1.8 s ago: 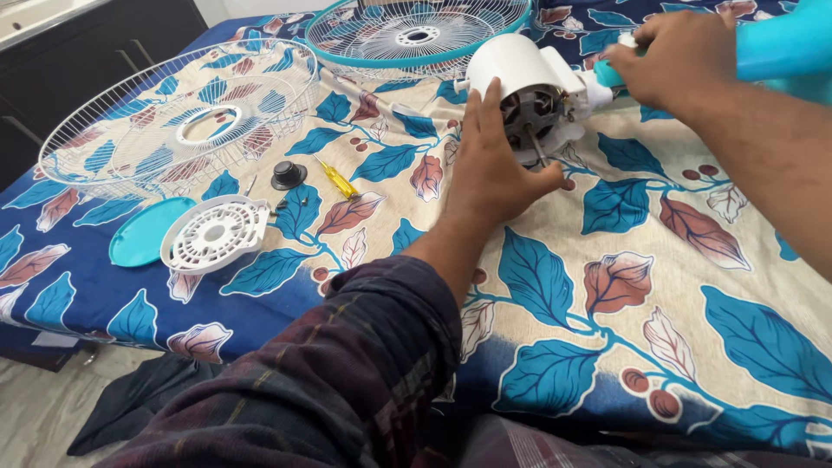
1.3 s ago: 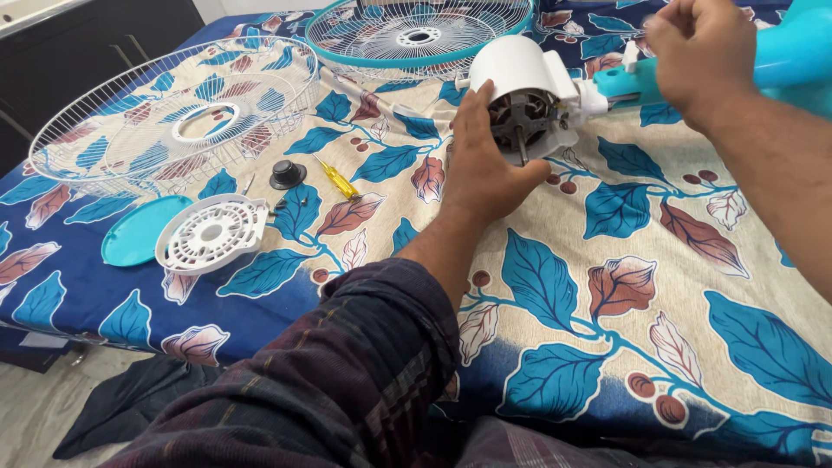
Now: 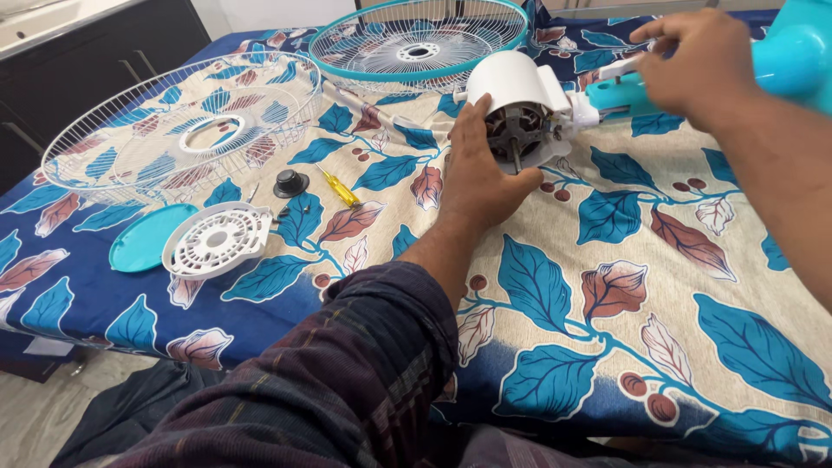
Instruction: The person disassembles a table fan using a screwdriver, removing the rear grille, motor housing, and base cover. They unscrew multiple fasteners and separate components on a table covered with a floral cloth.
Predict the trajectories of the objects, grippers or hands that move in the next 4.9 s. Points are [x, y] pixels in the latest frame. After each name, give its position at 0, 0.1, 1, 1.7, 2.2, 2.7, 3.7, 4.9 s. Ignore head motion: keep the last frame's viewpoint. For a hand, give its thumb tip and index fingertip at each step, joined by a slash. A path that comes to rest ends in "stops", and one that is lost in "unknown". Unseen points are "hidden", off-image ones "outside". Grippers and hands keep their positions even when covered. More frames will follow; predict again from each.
white plastic knob bolt: [621, 65] [616, 64] [619, 68] [613, 77] [608, 76] [612, 75] [551, 191] [324, 248]
left hand: [531, 173]/[481, 93] [532, 173]/[481, 94] [531, 177]/[480, 99] [528, 178]/[475, 101] [527, 179]/[475, 102] [528, 178]/[477, 100] [526, 174]/[470, 100] [309, 271]/[304, 254]
right hand: [628, 61]/[631, 42] [603, 83]/[617, 51] [628, 86]/[603, 81] [600, 88]/[606, 77] [606, 88]/[610, 75] [607, 93]/[602, 74] [562, 207]/[564, 167] [345, 267]/[333, 242]

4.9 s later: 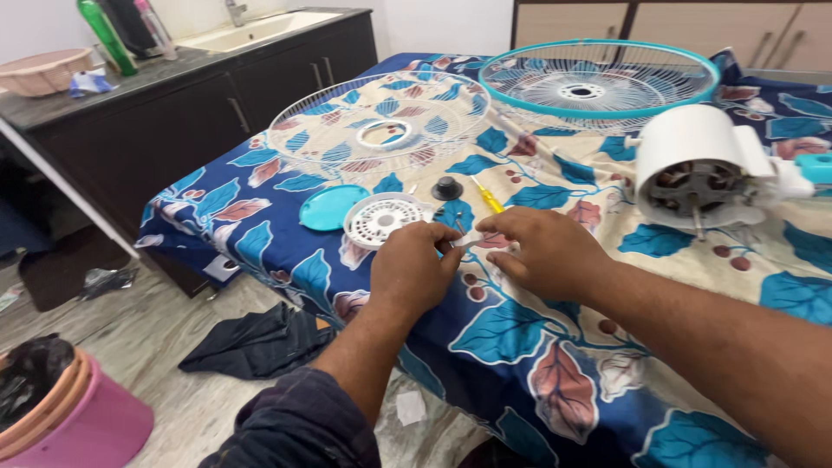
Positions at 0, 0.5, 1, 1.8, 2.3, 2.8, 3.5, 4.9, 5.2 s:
white fan motor housing: [695, 166] [695, 166] [695, 166] [695, 166] [695, 166] [686, 151] [699, 210] [671, 218] [668, 202]
teal fan base and stand: [815, 172] [815, 172] [815, 172] [815, 172] [815, 172] [815, 172] outside outside outside
yellow screwdriver: [489, 199] [489, 199] [489, 199] [631, 181] outside outside outside outside outside
white plastic knob bolt: [465, 239] [463, 246] [457, 244] [447, 241] stops
left hand: [461, 253]/[458, 238] [457, 251]/[448, 239] [510, 228]/[499, 211] [621, 188]/[627, 181] [681, 189]/[655, 201] [720, 185]/[700, 199] [746, 284]/[698, 299] [769, 253]/[741, 201] [763, 255]/[741, 202]
right hand: [494, 259]/[486, 235] [492, 267]/[492, 253] [610, 268]/[611, 257] [708, 295]/[715, 212] [819, 268]/outside [819, 284]/outside outside outside outside

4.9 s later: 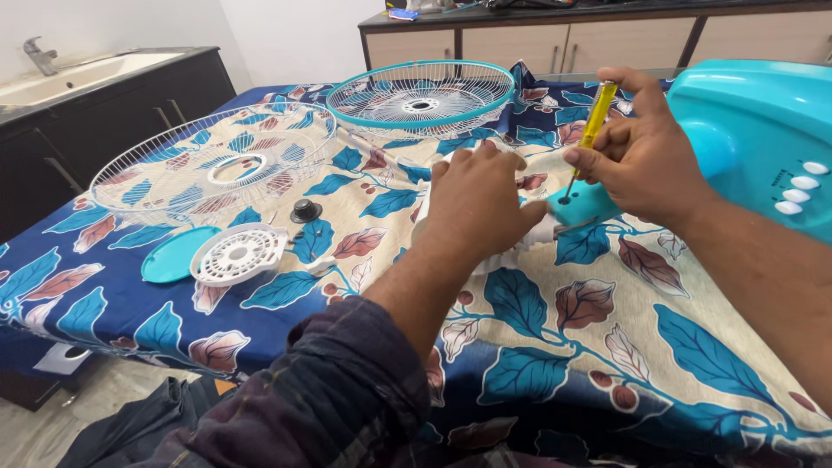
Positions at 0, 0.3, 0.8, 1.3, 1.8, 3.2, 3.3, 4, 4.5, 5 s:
white fan motor housing: [468, 202] [465, 188] [464, 189] [465, 185] [455, 187] stops
yellow screwdriver: [594, 124] [590, 124] [591, 126] [576, 124] [564, 143] [566, 136] [562, 132] [563, 141] stops
left hand: [540, 213]/[517, 179] [539, 215]/[521, 179] [538, 218]/[519, 181] [540, 183]/[522, 159] [573, 109]/[586, 92] [587, 134]/[560, 126] [584, 126]/[576, 104] [564, 119]/[579, 101] [566, 123]/[577, 104] [573, 131]/[576, 115]
right hand: [569, 156]/[600, 79] [572, 156]/[596, 83] [574, 155]/[589, 122] [566, 159]/[566, 141] [563, 167]/[556, 165] [566, 171]/[555, 166] stops

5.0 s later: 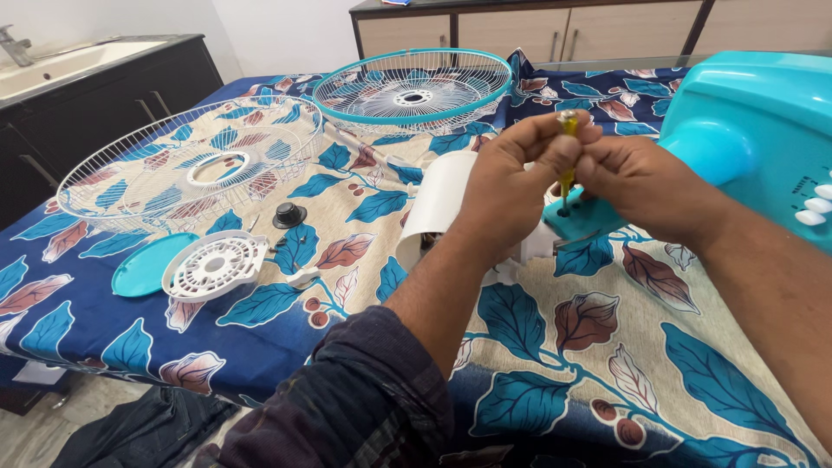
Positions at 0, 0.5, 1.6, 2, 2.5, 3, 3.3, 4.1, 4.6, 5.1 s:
left hand: [581, 142]/[585, 122] [579, 137]/[577, 126] [570, 135]/[578, 116] [568, 130]/[578, 106] [561, 134]/[574, 116] [572, 142]/[577, 128] [575, 139]/[574, 125] [574, 138]/[569, 119] [569, 135]/[588, 122] [552, 125]/[558, 107]
right hand: [570, 168]/[552, 179] [565, 180]/[554, 178] [570, 182]/[553, 186] [565, 184]/[552, 187] [571, 181]/[551, 181] [573, 178]/[552, 178] [571, 183]/[555, 184] [566, 184]/[555, 182] [576, 182]/[556, 183] [573, 176]/[553, 173]

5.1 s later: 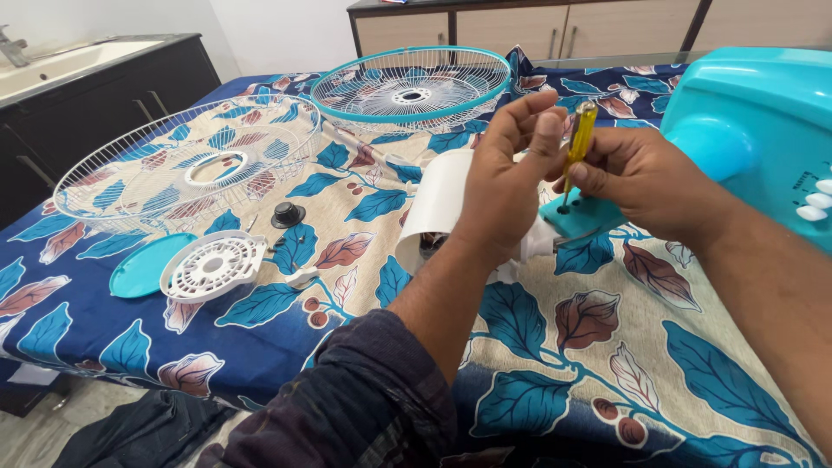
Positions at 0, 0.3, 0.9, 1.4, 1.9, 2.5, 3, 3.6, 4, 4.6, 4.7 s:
yellow screwdriver: [580, 143] [602, 128] [649, 119] [593, 171] [579, 181] [611, 234] [475, 171] [353, 235] [356, 259] stops
left hand: [550, 120]/[556, 102] [543, 128]/[545, 138] [590, 251]/[597, 242] [586, 247]/[603, 236] [588, 244]/[605, 228] [605, 278]/[628, 271] [449, 221]/[447, 198] [294, 291]/[277, 270] [289, 290]/[283, 274] [301, 280]/[286, 258] [335, 271]/[312, 242]
right hand: [571, 171]/[552, 168] [592, 156]/[579, 153] [642, 148]/[641, 142] [599, 186]/[583, 171] [562, 197]/[570, 176] [584, 252]/[595, 264] [500, 199]/[486, 177] [317, 317]/[338, 252] [322, 319]/[345, 263] [330, 364]/[321, 298] [356, 353]/[343, 297]

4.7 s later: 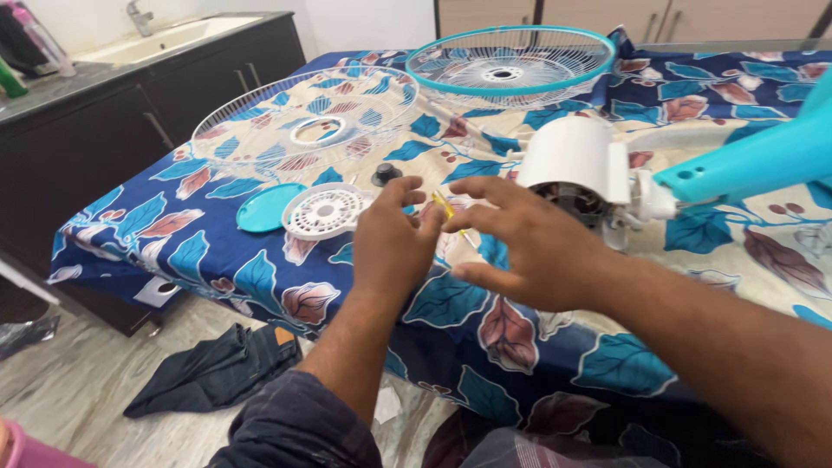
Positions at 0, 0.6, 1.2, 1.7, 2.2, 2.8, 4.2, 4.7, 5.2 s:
white fan motor housing: [575, 175] [576, 169] [567, 175] [569, 145] [586, 127] [566, 142] stops
teal fan base and stand: [767, 156] outside outside outside outside [705, 163] stops
yellow screwdriver: [447, 211] [447, 211] [447, 211] [447, 211] [447, 211] [447, 211] [449, 215] [453, 215] [466, 190]
left hand: [439, 210]/[417, 183] [619, 240]/[549, 117] [581, 225]/[539, 140] [572, 182]/[546, 111] [587, 140]/[576, 67] [636, 224]/[629, 217] [399, 193]/[404, 179] [396, 193]/[392, 172] [398, 193]/[392, 174]
right hand: [463, 276]/[452, 228] [784, 136]/[726, 169] [818, 143]/[791, 152] [826, 128]/[766, 130] [785, 164]/outside [669, 221]/[684, 214] [452, 257]/[448, 219] [466, 229]/[471, 220] [470, 198]/[480, 190]

